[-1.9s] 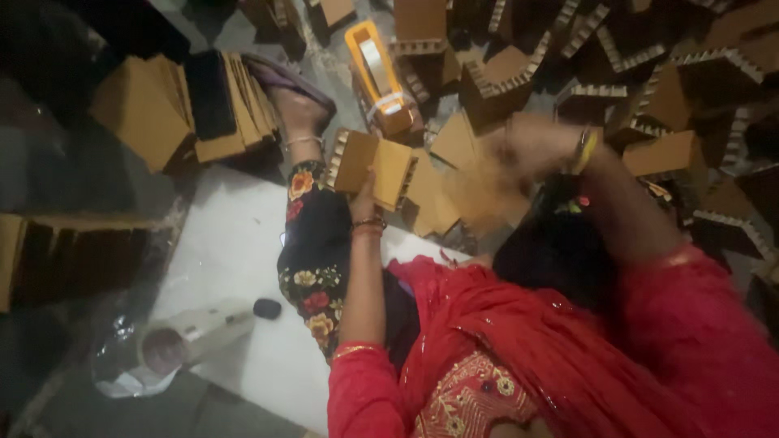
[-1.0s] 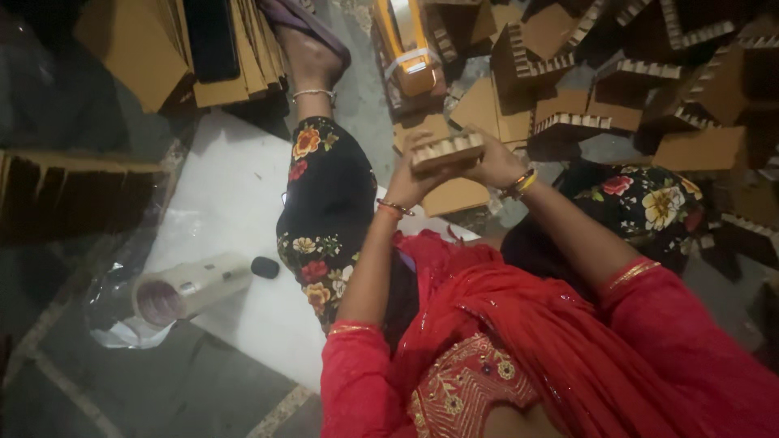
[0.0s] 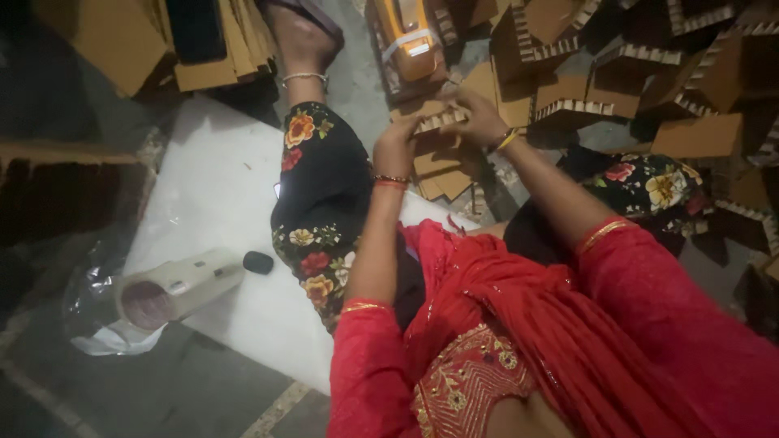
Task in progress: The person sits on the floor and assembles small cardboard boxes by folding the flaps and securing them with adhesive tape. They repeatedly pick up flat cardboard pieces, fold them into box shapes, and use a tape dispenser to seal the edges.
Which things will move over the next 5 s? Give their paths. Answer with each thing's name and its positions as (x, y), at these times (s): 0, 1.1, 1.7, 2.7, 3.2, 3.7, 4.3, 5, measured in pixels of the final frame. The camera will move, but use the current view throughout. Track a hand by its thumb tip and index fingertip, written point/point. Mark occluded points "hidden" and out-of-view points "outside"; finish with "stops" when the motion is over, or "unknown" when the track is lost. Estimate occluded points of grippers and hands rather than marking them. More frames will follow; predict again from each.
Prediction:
folded honeycomb cardboard piece: (438, 123) (441, 106) (456, 128) (446, 119) (441, 121) (454, 113) (465, 126) (442, 112)
left hand: (414, 137)/(420, 116) (415, 120)/(426, 102) (434, 145)/(440, 132) (428, 133)/(428, 110) (425, 128)/(430, 107) (425, 124)/(438, 107) (448, 146)/(460, 132) (426, 127)/(419, 96)
right hand: (448, 119)/(445, 94) (435, 94)/(443, 76) (459, 106)/(464, 89) (449, 124)/(449, 104) (456, 97)/(456, 98) (448, 116)/(456, 86) (471, 100)/(475, 88) (451, 79)/(449, 65)

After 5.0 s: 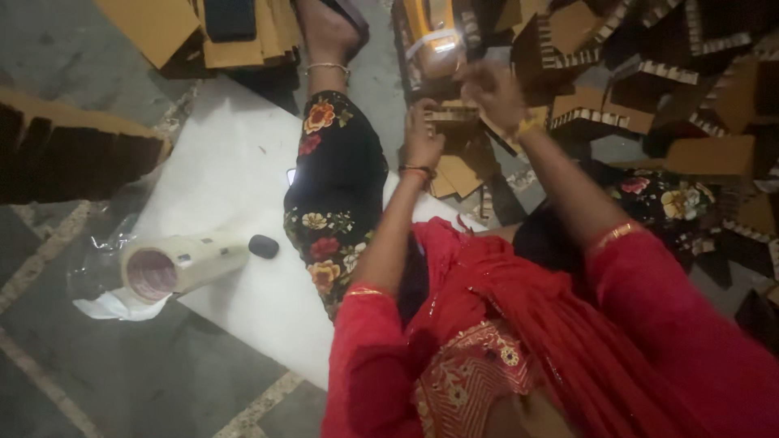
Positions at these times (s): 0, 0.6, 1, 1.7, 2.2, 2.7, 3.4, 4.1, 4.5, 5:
folded honeycomb cardboard piece: (453, 119) (454, 117) (449, 118) (446, 109) (461, 122) (475, 150) hidden hidden hidden hidden
folded honeycomb cardboard piece: hidden hidden hidden hidden hidden hidden hidden (453, 170) (461, 184) (444, 154)
flat brown cardboard sheet: hidden hidden hidden hidden hidden hidden (444, 152) (433, 123) (441, 128) (447, 121)
left hand: (435, 132)/(431, 101) (437, 133)/(438, 103) (437, 141)/(438, 109) (426, 130)/(427, 97) (437, 137)/(448, 110) (439, 166)/(441, 142) (425, 147)/(401, 120) (408, 131)/(407, 115) (417, 122)/(415, 103) (447, 154)/(436, 133)
right hand: (465, 87)/(464, 73) (459, 136)/(463, 144) (455, 113)/(463, 85) (441, 73)/(453, 67) (455, 101)/(462, 93) (513, 157)/(501, 128) unknown

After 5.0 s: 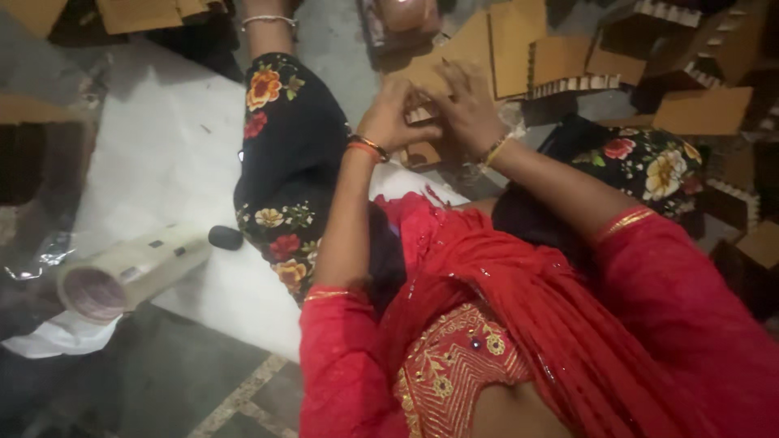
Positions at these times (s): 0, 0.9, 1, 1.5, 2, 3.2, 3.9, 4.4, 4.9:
folded honeycomb cardboard piece: (424, 119) (421, 98) (426, 97) (449, 89) (444, 90) (422, 64) (398, 51) (414, 47) (417, 63)
flat brown cardboard sheet: (516, 46) (473, 93) (450, 109) (458, 109) (456, 99) (428, 60) hidden hidden hidden
left hand: (426, 118)/(413, 94) (409, 103)/(417, 79) (417, 97)/(422, 77) (424, 104)/(434, 81) (435, 105)/(428, 81) (410, 81)/(405, 46) (389, 61)/(393, 34) (384, 64)/(396, 35) (391, 72)/(400, 55)
right hand: (434, 119)/(421, 86) (497, 98)/(491, 63) (476, 115)/(472, 84) (458, 117)/(467, 64) (447, 103)/(453, 75) (449, 70)/(442, 44) (416, 65)/(415, 75) (407, 47)/(412, 8) (423, 47)/(426, 40)

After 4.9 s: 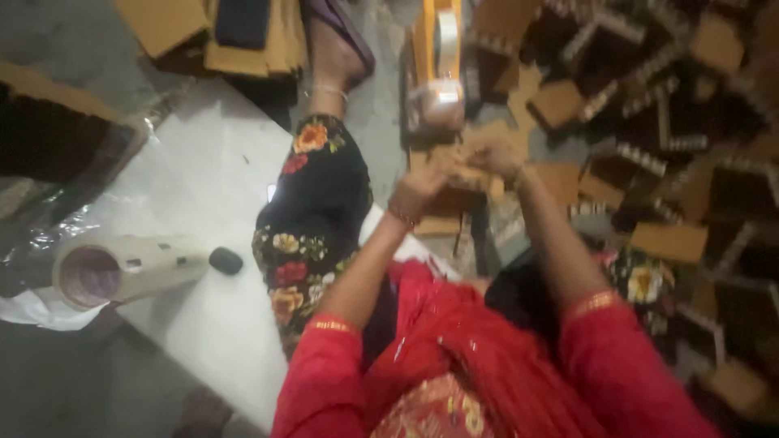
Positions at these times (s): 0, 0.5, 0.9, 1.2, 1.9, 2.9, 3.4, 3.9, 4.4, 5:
folded honeycomb cardboard piece: (463, 178) (437, 190) (430, 180) (427, 186) (432, 185) (419, 209) (420, 202) (421, 195) (437, 180) (436, 187)
left hand: (442, 182)/(453, 171) (415, 193)/(392, 184) (409, 198)/(400, 171) (410, 197)/(420, 176) (406, 194)/(418, 175) (413, 217)/(415, 189) (410, 189)/(414, 160) (403, 197)/(412, 179) (412, 186)/(425, 169) (414, 200)/(417, 177)
right hand: (468, 166)/(470, 160) (458, 212)/(468, 181) (450, 189)/(444, 169) (439, 114)/(443, 110) (440, 195)/(452, 189) (435, 205)/(436, 190) (420, 160)/(420, 155) (421, 107)/(430, 107) (450, 198)/(455, 203) (435, 163)/(433, 162)

